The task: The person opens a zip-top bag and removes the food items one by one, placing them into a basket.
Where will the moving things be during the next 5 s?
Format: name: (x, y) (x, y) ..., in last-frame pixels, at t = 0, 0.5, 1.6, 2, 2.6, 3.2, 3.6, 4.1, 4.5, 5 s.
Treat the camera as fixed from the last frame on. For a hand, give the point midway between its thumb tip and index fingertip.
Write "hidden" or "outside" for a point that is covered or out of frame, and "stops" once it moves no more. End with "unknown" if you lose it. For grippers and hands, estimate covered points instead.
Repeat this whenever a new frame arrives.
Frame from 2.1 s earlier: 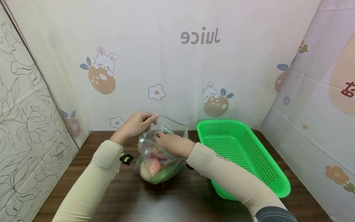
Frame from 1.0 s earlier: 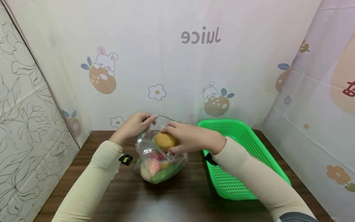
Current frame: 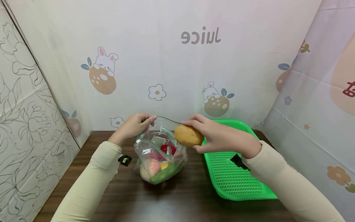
yellow-brown potato: (189, 136) (206, 147) (227, 174) (227, 180) (228, 184) stops
right hand: (193, 137) (211, 149) (233, 178) (234, 182) (231, 182) (226, 176) (214, 160) (204, 151) (189, 144) (172, 144)

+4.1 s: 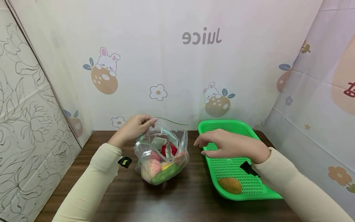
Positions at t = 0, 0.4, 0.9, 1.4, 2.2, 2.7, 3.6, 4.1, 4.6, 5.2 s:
orange carrot: hidden hidden hidden hidden hidden hidden hidden (173, 147) (177, 144) (190, 134)
right hand: (205, 151) (191, 144) (174, 144) (175, 155) (181, 162) unknown

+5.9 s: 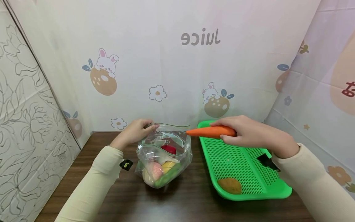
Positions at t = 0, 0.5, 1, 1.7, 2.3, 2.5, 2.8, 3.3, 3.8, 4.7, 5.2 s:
orange carrot: (213, 132) (223, 135) (227, 141) (222, 159) (216, 163) stops
right hand: (222, 135) (233, 139) (235, 144) (226, 161) (222, 166) (221, 165) (219, 159) (216, 146) (213, 138) (175, 145) (169, 151)

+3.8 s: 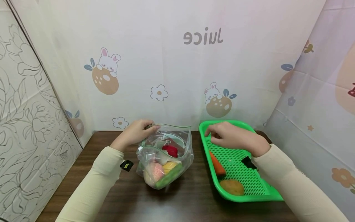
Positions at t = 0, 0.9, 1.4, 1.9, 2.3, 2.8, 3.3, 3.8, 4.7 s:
right hand: (215, 138) (177, 146) (171, 152) stops

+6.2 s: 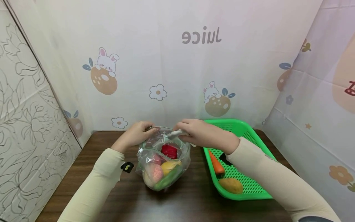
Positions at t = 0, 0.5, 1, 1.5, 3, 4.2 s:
gray-white oyster mushroom: (178, 134) (198, 135) (214, 137) (221, 145) (221, 155) (221, 155)
right hand: (183, 139) (202, 138) (218, 139) (226, 147) (224, 148) (205, 142)

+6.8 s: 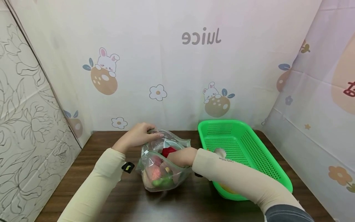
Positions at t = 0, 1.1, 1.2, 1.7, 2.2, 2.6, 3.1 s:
green pepper: (164, 181) (164, 156) (165, 154) (166, 141) (170, 128) (182, 123) (203, 118)
right hand: (174, 173) (171, 163) (170, 160) (171, 147) (176, 137) (187, 130) (207, 126)

